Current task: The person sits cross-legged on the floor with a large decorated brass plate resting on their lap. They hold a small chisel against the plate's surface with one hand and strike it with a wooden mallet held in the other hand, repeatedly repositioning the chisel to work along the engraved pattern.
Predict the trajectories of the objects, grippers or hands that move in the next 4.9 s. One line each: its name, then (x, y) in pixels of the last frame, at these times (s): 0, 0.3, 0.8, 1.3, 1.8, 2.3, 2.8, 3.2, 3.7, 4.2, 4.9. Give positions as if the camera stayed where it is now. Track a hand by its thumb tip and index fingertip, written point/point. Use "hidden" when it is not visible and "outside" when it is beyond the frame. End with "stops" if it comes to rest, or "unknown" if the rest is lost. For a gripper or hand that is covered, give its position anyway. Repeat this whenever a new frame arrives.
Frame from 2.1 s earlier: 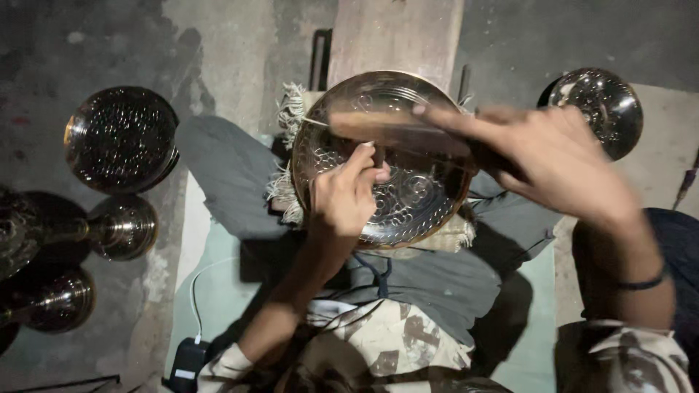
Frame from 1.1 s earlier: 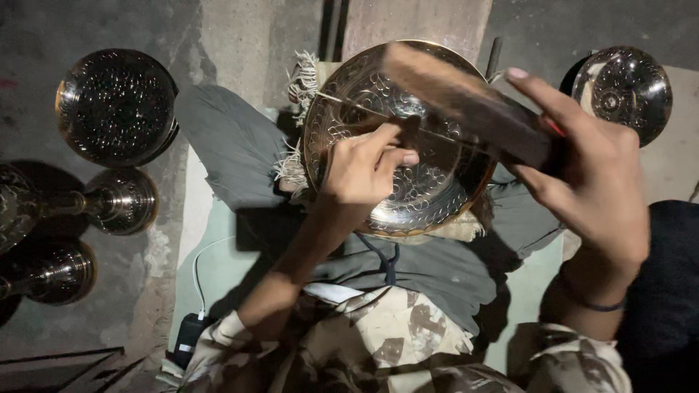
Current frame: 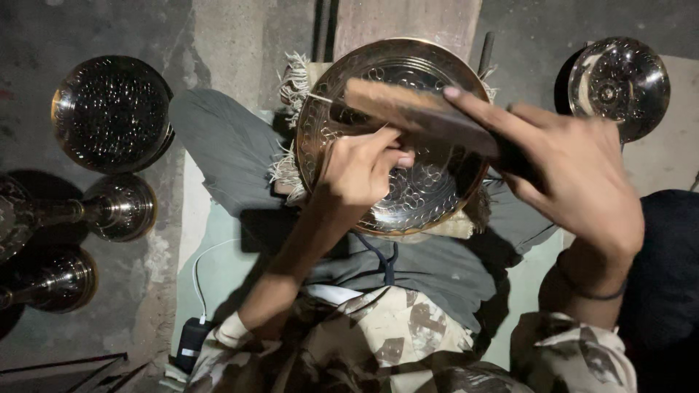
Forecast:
flat wooden mallet: (437, 122) (563, 104) (476, 124) (497, 99) (566, 136) (570, 136) (605, 168) (520, 173) (504, 99) (446, 110) (419, 134)
small metal chisel: (398, 143) (366, 152) (345, 156) (353, 170) (382, 165) (436, 175) (452, 185) (446, 178) (418, 164) (380, 163) (383, 165)
left hand: (399, 148)/(405, 129) (369, 158)/(376, 154) (358, 157)/(362, 142) (360, 171)/(366, 154) (391, 175)/(402, 154) (426, 178)/(453, 165) (425, 186)/(464, 165) (426, 186)/(454, 163) (411, 175)/(417, 154) (393, 173)/(382, 176) (395, 177)/(391, 178)
right hand: (505, 168)/(468, 92) (515, 158)/(564, 120) (455, 175)/(492, 140) (462, 155)/(501, 120) (513, 181)/(536, 174) (514, 189)/(550, 175) (514, 213)/(554, 194) (511, 213)/(549, 154) (512, 185)/(512, 118) (482, 168)/(478, 87) (513, 147)/(436, 100)

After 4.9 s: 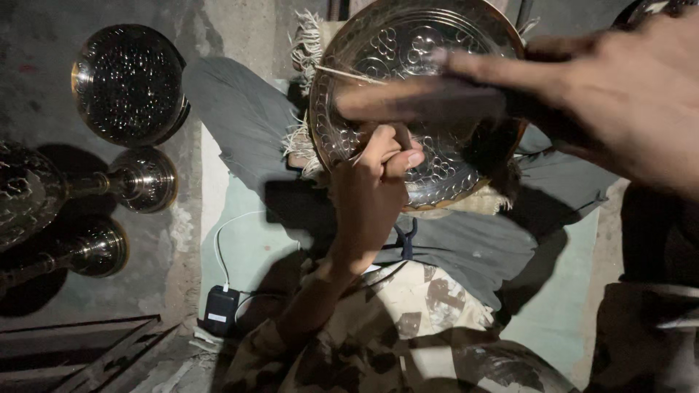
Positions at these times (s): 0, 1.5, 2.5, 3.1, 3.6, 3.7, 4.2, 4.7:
flat wooden mallet: (442, 102) (571, 105) (570, 89) (450, 64) (490, 102) (549, 103) (557, 124) (531, 118)
small metal chisel: (402, 136) (461, 131) (469, 141) (429, 126) (397, 134) (395, 127) (388, 124) (384, 125)
left hand: (414, 149)/(410, 151) (455, 144)/(447, 140) (450, 148)/(473, 125) (422, 142)/(425, 141) (408, 143)/(406, 136) (409, 139)/(405, 131) stops
right hand: (548, 115)/(463, 63) (537, 175)/(591, 111) (541, 179)/(570, 104) (533, 127)/(485, 64) (521, 152)/(542, 75) (530, 154)/(577, 101) (528, 159)/(558, 144) (513, 154)/(545, 135)

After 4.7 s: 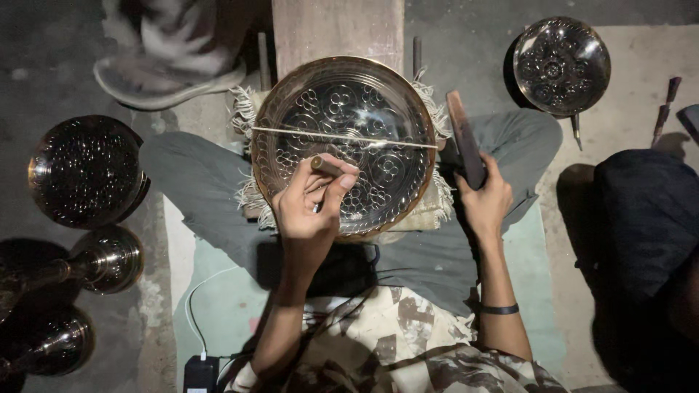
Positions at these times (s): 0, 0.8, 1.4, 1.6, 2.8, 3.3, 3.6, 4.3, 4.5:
flat wooden mallet: (465, 140) (465, 140) (484, 135) (509, 119) (525, 81) (524, 83) (521, 84) (519, 87) (490, 87)
small metal chisel: (328, 167) (340, 158) (332, 155) (331, 155) (351, 165) stops
left hand: (348, 175)/(343, 166) (362, 175)/(353, 157) (354, 167)/(346, 151) (355, 167)/(345, 152) (366, 177)/(356, 163) (367, 176)/(356, 160) (367, 176)/(355, 161) (365, 176)/(355, 159) (365, 177)/(360, 168)
right hand: (458, 173)/(481, 152) (457, 173)/(478, 151) (461, 170)/(480, 157) (474, 160)/(504, 143) (473, 135)/(504, 110) (473, 136)/(503, 112) (472, 137)/(502, 108) (471, 135)/(496, 108) (455, 143)/(481, 92)

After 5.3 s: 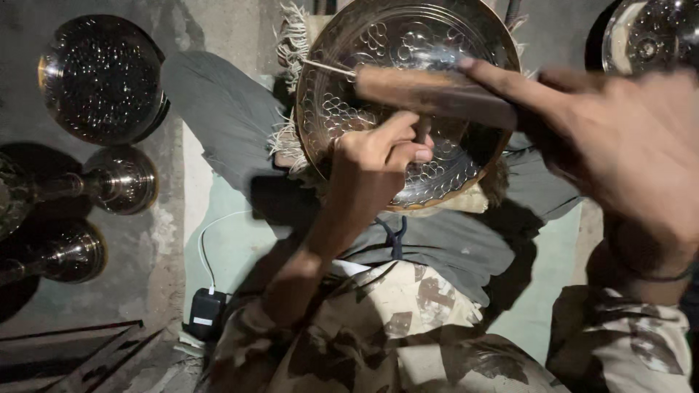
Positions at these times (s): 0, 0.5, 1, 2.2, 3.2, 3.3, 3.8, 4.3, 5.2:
flat wooden mallet: (453, 100) (582, 110) (570, 127) (625, 158) (552, 187) (581, 197) (573, 182) (538, 175) (590, 62)
small metal chisel: (422, 131) (391, 113) (407, 117) (471, 146) (480, 180) (480, 179) (472, 154) (474, 156) (439, 121)
left hand: (425, 136)/(424, 130) (404, 131)/(405, 110) (414, 137)/(422, 118) (455, 155)/(494, 133) (457, 191)/(498, 175) (467, 182)/(503, 168) (437, 154)/(490, 133) (445, 161)/(491, 144) (425, 132)/(442, 108)
right hand: (549, 138)/(495, 64) (516, 152)/(548, 140) (507, 163)/(531, 146) (531, 175)/(574, 159) (524, 199)/(581, 184) (520, 198)/(572, 176) (517, 200)/(563, 182) (522, 196)/(564, 145) (545, 120)/(591, 22)

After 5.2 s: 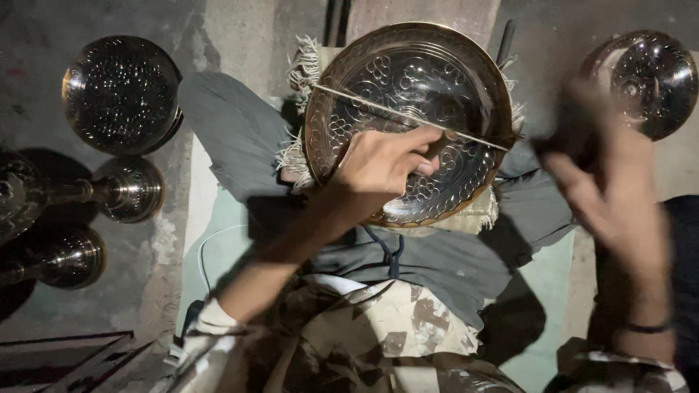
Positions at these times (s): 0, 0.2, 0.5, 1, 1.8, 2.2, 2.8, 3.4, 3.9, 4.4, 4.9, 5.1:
flat wooden mallet: (573, 98) (550, 57) (471, 123) (464, 86) (611, 146) (550, 211) (546, 227) (529, 228) (540, 205) (585, 199) (500, 127) (480, 117)
small metal chisel: (437, 145) (425, 142) (404, 153) (397, 145) (469, 166) (473, 188) (473, 189) (467, 194) (466, 176) (467, 173) (440, 141) (424, 140)
left hand: (424, 154)/(440, 133) (413, 154)/(427, 132) (399, 158)/(407, 155) (407, 155)/(402, 157) (439, 160)/(485, 148) (445, 183)/(492, 185) (466, 185)/(502, 179) (463, 188)/(487, 198) (453, 169)/(511, 160) (455, 172)/(486, 166) (425, 138)/(453, 118) (412, 147)/(428, 135)
right hand: (535, 149)/(573, 64) (550, 137)/(529, 74) (561, 141)/(500, 67) (543, 129)/(498, 44) (546, 190)/(585, 160) (509, 222)/(540, 206) (521, 231)/(576, 205) (502, 239)/(542, 210) (509, 225)/(547, 194) (538, 201)/(623, 184) (543, 169)/(532, 108) (554, 150)/(516, 83)

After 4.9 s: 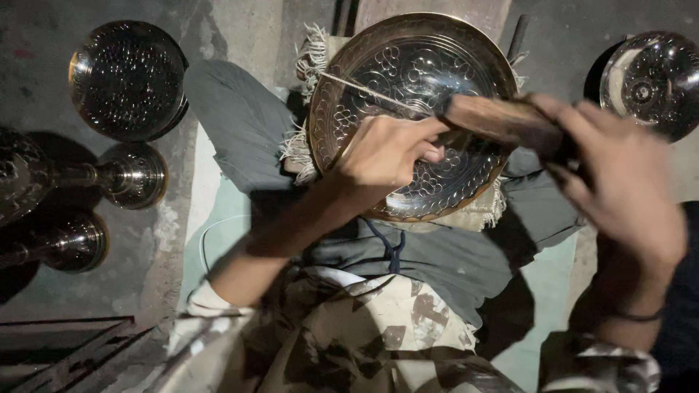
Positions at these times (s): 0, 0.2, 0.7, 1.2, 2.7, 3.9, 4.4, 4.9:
flat wooden mallet: (508, 126) (488, 114) (458, 87) (627, 137) (572, 141) (439, 63) (558, 113) (568, 183)
small metal chisel: (446, 138) (430, 136) (408, 134) (451, 137) (439, 128) (394, 129) (437, 138) (424, 130)
left hand: (431, 133)/(460, 114) (417, 142)/(434, 131) (405, 145)/(408, 132) (428, 138)/(464, 123) (416, 136)/(443, 111) (402, 145)/(397, 133) (418, 151)/(440, 122) (415, 138)/(432, 116)
right hand: (549, 169)/(541, 107) (562, 150)/(526, 81) (540, 121)/(489, 49) (557, 180)/(605, 142) (541, 182)/(584, 137) (509, 92)/(471, 50) (562, 190)/(554, 114) (533, 213)/(581, 161)

